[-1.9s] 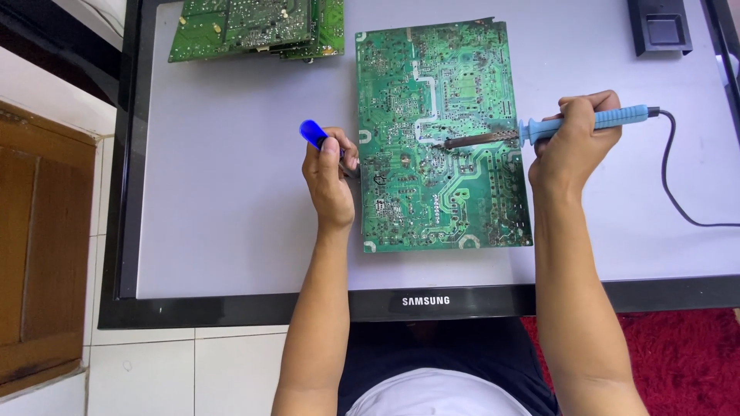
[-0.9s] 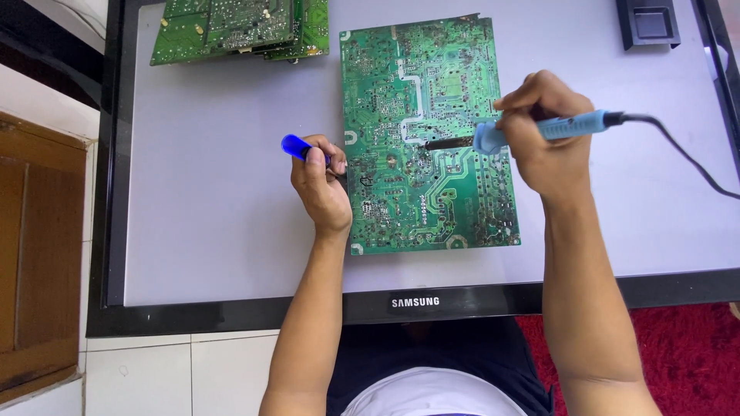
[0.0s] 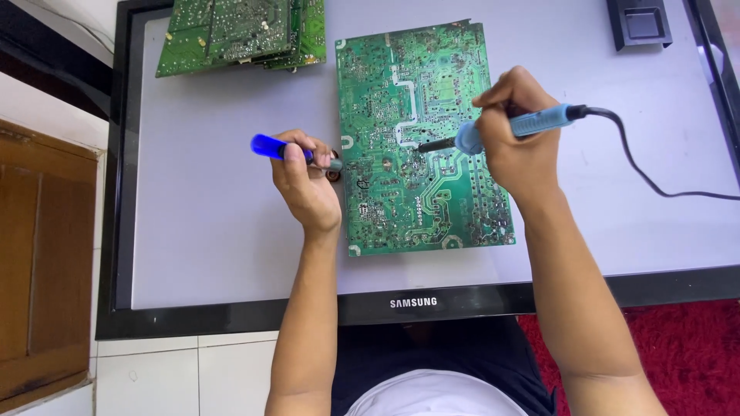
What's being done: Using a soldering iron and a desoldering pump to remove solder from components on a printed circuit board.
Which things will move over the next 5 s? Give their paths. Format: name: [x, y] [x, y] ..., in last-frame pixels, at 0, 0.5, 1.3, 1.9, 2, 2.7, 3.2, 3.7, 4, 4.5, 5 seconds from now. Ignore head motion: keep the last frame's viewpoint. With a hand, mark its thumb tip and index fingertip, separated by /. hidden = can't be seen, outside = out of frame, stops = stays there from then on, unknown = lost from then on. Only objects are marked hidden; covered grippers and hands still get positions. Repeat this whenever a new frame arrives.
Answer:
light blue soldering iron: [491, 131] [527, 164] [555, 160] [526, 153] [525, 153] [524, 158] [524, 164] [514, 164] [519, 165] [510, 166] [516, 168]
blue desoldering pump: [296, 155] [370, 114] [373, 108] [287, 164] [288, 165] [310, 154] [308, 153] [307, 156] [306, 156] [307, 154] [306, 145]
left hand: [293, 149]/[308, 149] [361, 99]/[384, 103] [390, 100]/[397, 90] [257, 161]/[302, 170] [262, 161]/[305, 172] [310, 147]/[329, 156] [314, 144]/[327, 148] [293, 150]/[324, 166] [283, 146]/[324, 168] [292, 141]/[326, 162] [305, 137]/[323, 138]
right hand: [493, 112]/[489, 116] [534, 139]/[538, 138] [570, 140]/[579, 136] [570, 116]/[534, 148] [570, 115]/[532, 149] [571, 127]/[535, 154] [566, 131]/[534, 162] [551, 135]/[518, 161] [559, 138]/[524, 164] [544, 137]/[516, 164] [553, 143]/[517, 166]

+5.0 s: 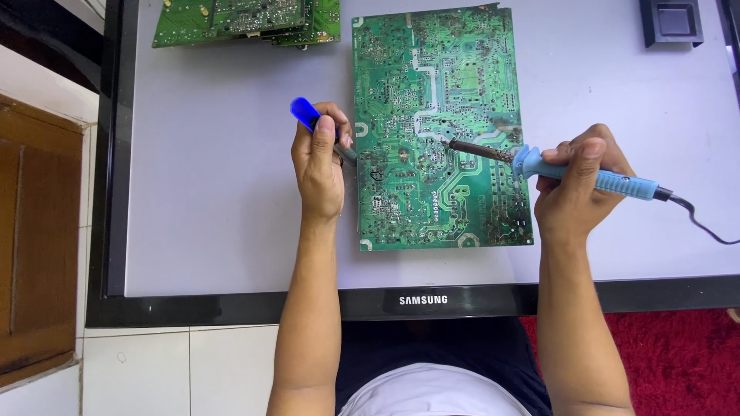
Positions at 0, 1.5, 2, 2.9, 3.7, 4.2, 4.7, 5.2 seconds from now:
light blue soldering iron: [550, 166] [492, 216] [477, 222] [487, 219] [559, 157] [541, 107] [554, 111] [578, 157]
blue desoldering pump: [325, 131] [321, 137] [322, 135] [319, 133] [319, 132] [320, 133] [345, 100] [424, 90]
left hand: [325, 121]/[343, 123] [321, 125]/[338, 127] [322, 124]/[339, 127] [317, 122]/[334, 126] [317, 122]/[334, 128] [320, 124]/[333, 128] [347, 90]/[365, 93] [429, 73]/[446, 80]
right hand: [599, 142]/[549, 163] [483, 222]/[487, 222] [457, 239]/[463, 240] [469, 235]/[473, 242] [593, 123]/[574, 142] [532, 57]/[528, 107] [559, 58]/[538, 105] [605, 113]/[589, 134]

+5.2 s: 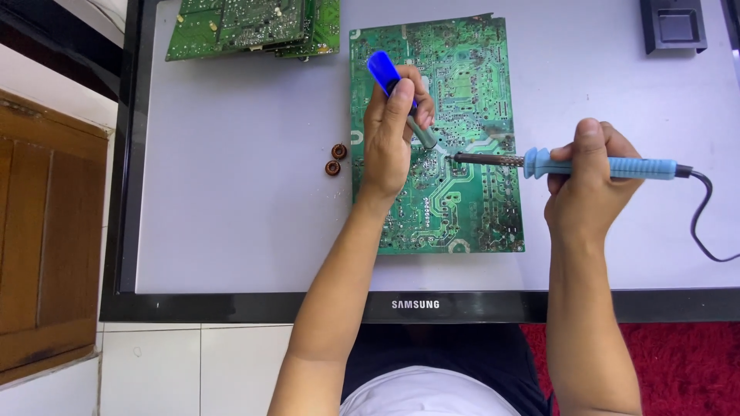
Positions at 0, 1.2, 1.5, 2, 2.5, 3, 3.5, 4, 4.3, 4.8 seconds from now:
light blue soldering iron: [563, 165] [548, 155] [551, 158] [543, 157] [538, 157] [545, 160] [532, 160] [535, 167] [533, 168] [517, 157]
blue desoldering pump: [402, 102] [291, 148] [306, 150] [320, 133] [318, 134] [316, 136] [313, 139] stops
left hand: [406, 86]/[424, 92] [263, 143]/[303, 152] [276, 138]/[320, 160] [324, 123]/[340, 120] [323, 122]/[337, 124] [319, 125]/[334, 123] [315, 131]/[333, 133] stops
right hand: [589, 123]/[574, 143] [581, 116]/[567, 124] [580, 115]/[566, 135] [573, 119]/[562, 125] [574, 120]/[554, 138] [582, 120]/[560, 150] [539, 130]/[525, 155] [560, 134]/[536, 164] [555, 134]/[533, 165] [493, 129]/[518, 161]

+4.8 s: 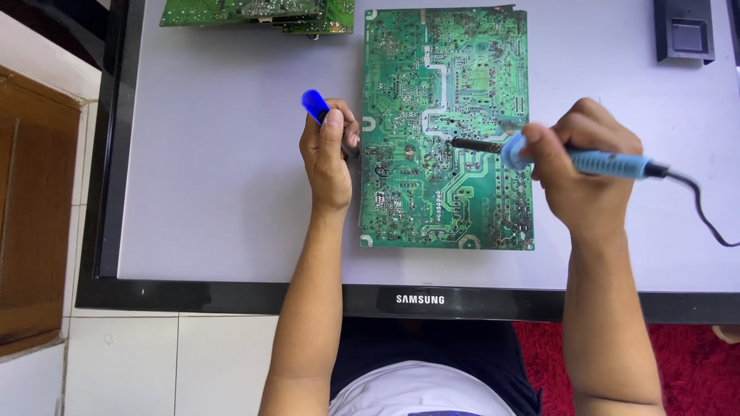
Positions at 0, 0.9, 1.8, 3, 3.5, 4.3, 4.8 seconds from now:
light blue soldering iron: [546, 155] [550, 168] [608, 183] [566, 170] [579, 166] [582, 164] [591, 150]
blue desoldering pump: [330, 125] [385, 91] [444, 80] [326, 125] [330, 116] [324, 122] [327, 122]
left hand: [334, 114]/[351, 123] [395, 83]/[413, 89] [485, 94]/[468, 83] [314, 109]/[341, 138] [336, 105]/[351, 111] [325, 101]/[343, 128] [308, 93]/[346, 133]
right hand: [524, 124]/[545, 159] [555, 129]/[550, 173] [649, 149]/[613, 182] [600, 138]/[568, 166] [617, 133]/[583, 163] [624, 133]/[588, 161] [633, 116]/[598, 145]

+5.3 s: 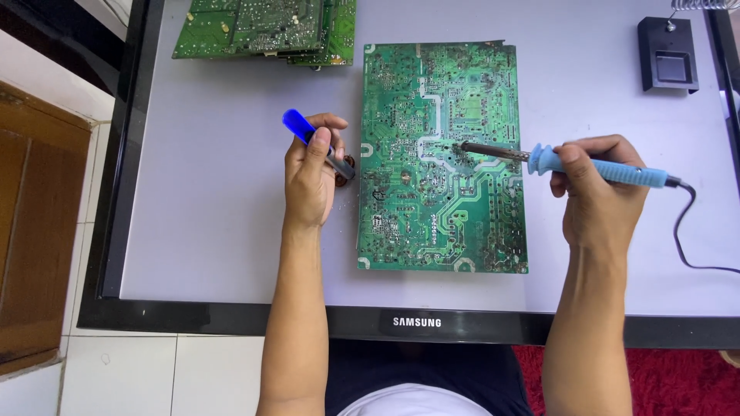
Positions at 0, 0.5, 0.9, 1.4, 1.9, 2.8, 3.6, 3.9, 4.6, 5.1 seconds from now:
light blue soldering iron: [563, 162] [579, 122] [544, 118] [536, 123] [536, 123] [532, 131] [535, 134] [543, 134] [535, 139] [533, 140]
left hand: [323, 133]/[337, 125] [333, 137]/[347, 154] [333, 136]/[348, 157] [325, 137]/[341, 154] stops
right hand: [564, 142]/[573, 154] [604, 97]/[610, 107] [567, 98]/[573, 103] [558, 103]/[566, 109] [553, 98]/[561, 111] [546, 109]/[563, 117] [544, 119]/[563, 122] [557, 117]/[572, 123] [547, 122]/[562, 128] [545, 125]/[562, 129]

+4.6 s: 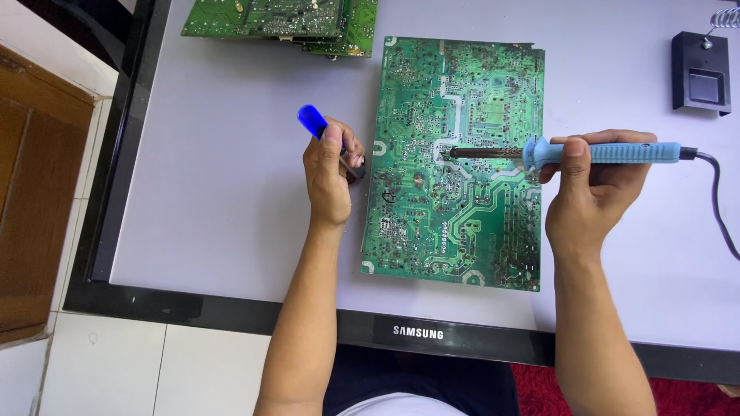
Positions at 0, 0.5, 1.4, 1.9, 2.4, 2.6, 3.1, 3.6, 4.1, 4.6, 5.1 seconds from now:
light blue soldering iron: [562, 153] [561, 154] [533, 129] [509, 107] [502, 117] [520, 126] [561, 139] [595, 142] [577, 136] [566, 134] [536, 131]
blue desoldering pump: [330, 142] [330, 141] [331, 143] [307, 141] [332, 106] [357, 105] [415, 106] [442, 104] [303, 131] [339, 141] [349, 128]
left hand: [334, 130]/[349, 151] [333, 130]/[349, 149] [334, 130]/[349, 150] [302, 129]/[323, 146] [323, 94]/[349, 115] [346, 87]/[371, 110] [404, 85]/[425, 105] [478, 112]/[466, 118] [273, 120]/[313, 130] [314, 115]/[354, 150] [350, 116]/[372, 129]
right hand: [579, 136]/[593, 144] [577, 139]/[593, 145] [514, 119]/[548, 114] [489, 95]/[521, 92] [481, 105]/[508, 105] [505, 108]/[534, 108] [556, 116]/[572, 121] [603, 117]/[623, 128] [590, 112]/[604, 119] [577, 112]/[589, 120] [515, 120]/[541, 117]

